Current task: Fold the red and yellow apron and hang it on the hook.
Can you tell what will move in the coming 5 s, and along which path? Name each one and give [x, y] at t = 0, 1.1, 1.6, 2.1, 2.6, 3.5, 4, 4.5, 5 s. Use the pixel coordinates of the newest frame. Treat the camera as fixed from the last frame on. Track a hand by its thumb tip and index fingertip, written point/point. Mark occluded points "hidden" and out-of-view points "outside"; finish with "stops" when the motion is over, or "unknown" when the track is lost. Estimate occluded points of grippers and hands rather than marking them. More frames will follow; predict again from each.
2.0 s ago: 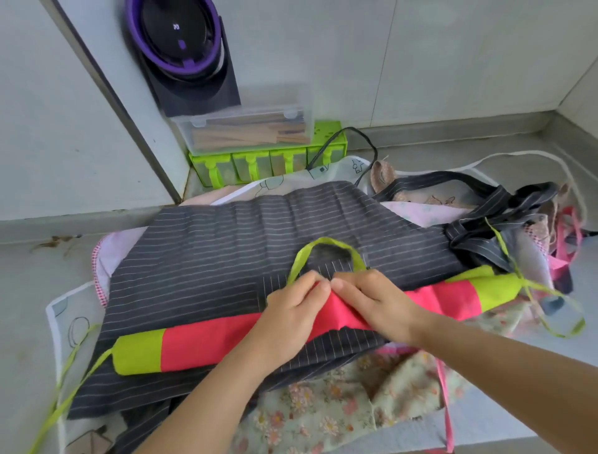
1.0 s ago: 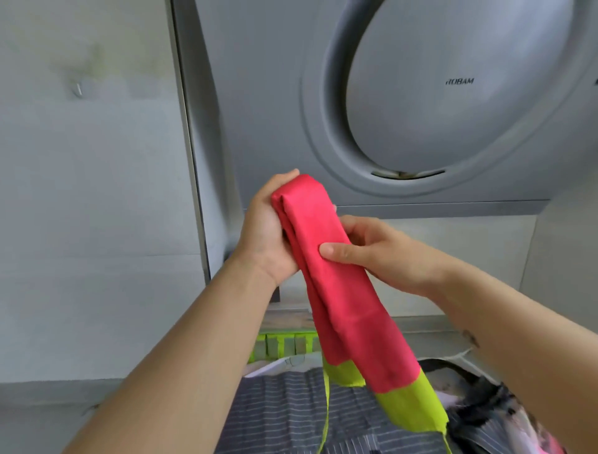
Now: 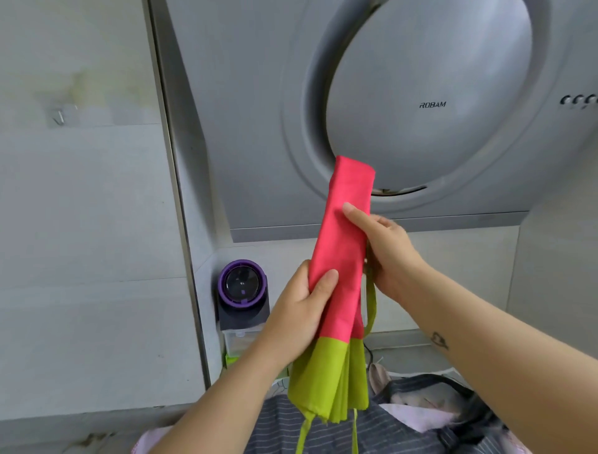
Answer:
red and yellow apron: [338, 286] [341, 313] [340, 294] [293, 271] [287, 237] [328, 266] [302, 251] [305, 261] [290, 247]
left hand: [340, 272]/[345, 266] [296, 272]/[355, 316] [339, 311]/[353, 299] [303, 280]/[308, 276] [294, 241]/[291, 248] [324, 293]/[328, 264] [303, 284]/[319, 258] [306, 290]/[321, 267] [291, 261]/[301, 250]
right hand: [337, 210]/[340, 220] [369, 276]/[353, 279] [373, 259]/[341, 249] [353, 265]/[350, 245] [298, 297]/[303, 286] [334, 189]/[347, 210] [316, 248]/[306, 257] [316, 251]/[306, 260] [287, 351]/[280, 350]

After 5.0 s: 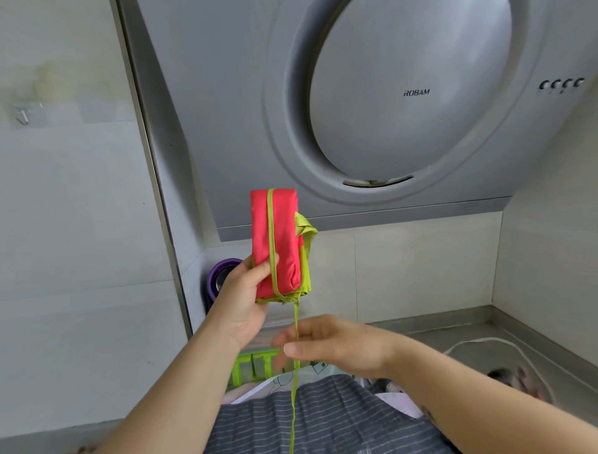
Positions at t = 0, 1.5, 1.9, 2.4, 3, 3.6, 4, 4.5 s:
red and yellow apron: [278, 243] [284, 313] [297, 289] [318, 409] [298, 308] [298, 299] [298, 296] [299, 293]
left hand: [281, 258]/[290, 246] [282, 323]/[282, 316] [289, 292]/[305, 295] [301, 392]/[310, 377] [296, 319]/[297, 313] [298, 301]/[305, 297] [300, 298]/[305, 294] [301, 293]/[306, 292]
right hand: [281, 350]/[274, 349] [303, 316]/[318, 332] [311, 321]/[306, 340] [308, 320]/[307, 324] [302, 310]/[304, 317] [307, 299]/[305, 301] [313, 289]/[330, 285] [321, 285]/[328, 284]

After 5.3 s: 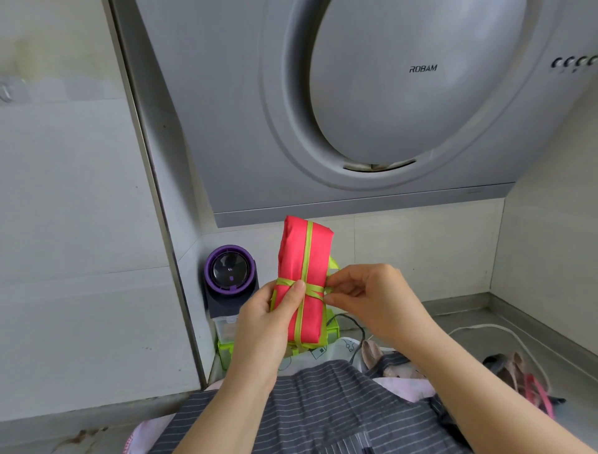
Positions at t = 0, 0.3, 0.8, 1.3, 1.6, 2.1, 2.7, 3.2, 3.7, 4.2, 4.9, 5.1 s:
red and yellow apron: [305, 281] [305, 279] [315, 294] [310, 290] [317, 292] [314, 286] [307, 276] [314, 295] [314, 296] [313, 291] [322, 296] [318, 295]
left hand: [304, 281]/[306, 278] [305, 280]/[307, 276] [317, 295]/[322, 294] [312, 289]/[313, 288] [320, 294]/[323, 292] [318, 288]/[322, 286] [313, 278]/[314, 278] [310, 296]/[319, 296] [311, 296]/[324, 299] [309, 289]/[324, 294] [321, 298]/[325, 300] [314, 295]/[322, 296]
right hand: [319, 296]/[319, 287] [320, 292]/[319, 287] [339, 299]/[343, 302] [331, 299]/[334, 301] [336, 300]/[341, 303] [333, 291]/[335, 285] [332, 277]/[326, 272] [324, 305]/[334, 304] [334, 287]/[340, 295] [332, 294]/[329, 292] [343, 304]/[346, 310] [348, 283]/[356, 281]

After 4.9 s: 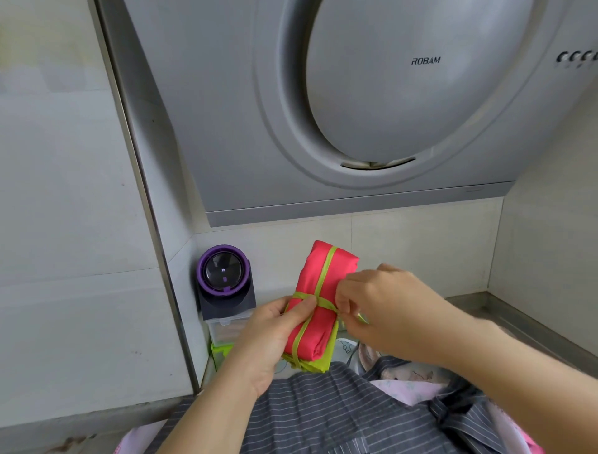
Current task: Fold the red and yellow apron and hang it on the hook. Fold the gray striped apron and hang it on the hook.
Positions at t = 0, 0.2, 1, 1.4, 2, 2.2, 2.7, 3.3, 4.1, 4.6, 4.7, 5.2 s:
red and yellow apron: [319, 301] [315, 299] [463, 307] outside outside outside outside outside outside outside outside outside
left hand: [318, 303]/[322, 305] [311, 300]/[319, 301] [420, 260]/[416, 263] [515, 249]/[509, 256] [551, 254]/[558, 258] outside/[590, 251] outside outside outside outside outside outside
right hand: [341, 310]/[344, 316] [346, 287]/[354, 285] [411, 299]/[401, 280] [595, 275]/outside outside outside outside outside outside outside outside outside

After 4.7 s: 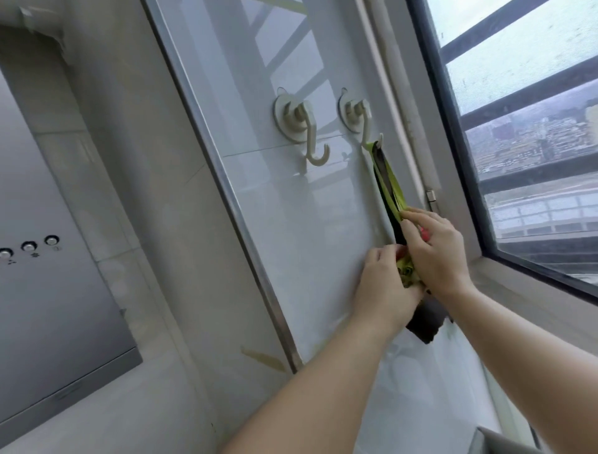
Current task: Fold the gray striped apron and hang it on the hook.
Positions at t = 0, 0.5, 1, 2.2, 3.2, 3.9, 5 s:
red and yellow apron: [409, 264] [403, 273] [377, 343] hidden hidden hidden hidden
left hand: [423, 279]/[407, 248] [385, 295]/[381, 250] outside unknown
right hand: [406, 223]/[398, 211] [407, 234]/[405, 217] [218, 425]/[188, 415] outside unknown

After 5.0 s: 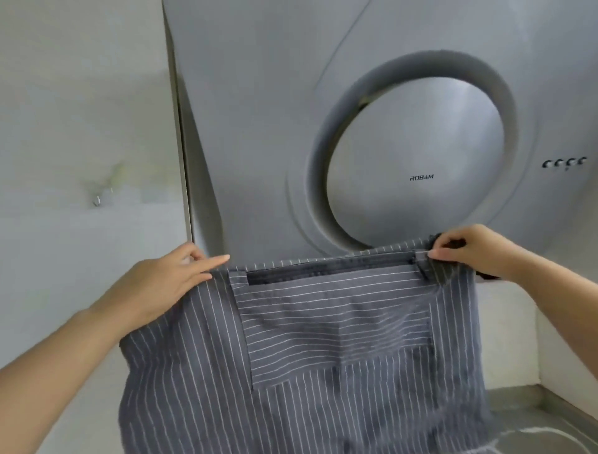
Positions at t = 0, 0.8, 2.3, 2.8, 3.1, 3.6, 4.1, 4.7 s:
gray striped apron: [322, 356] [327, 367] [298, 430] [302, 411] [321, 423] outside outside outside
left hand: [202, 271]/[224, 252] [205, 283]/[218, 285] [194, 329]/[178, 337] [171, 315]/[178, 310] [126, 307]/[147, 304] [82, 312]/[109, 297] [161, 329]/[173, 349] outside
right hand: [425, 252]/[432, 257] [382, 224]/[391, 236] [401, 323]/[420, 327] [428, 309]/[416, 303] [509, 295]/[485, 282] outside [529, 312]/[516, 304] outside

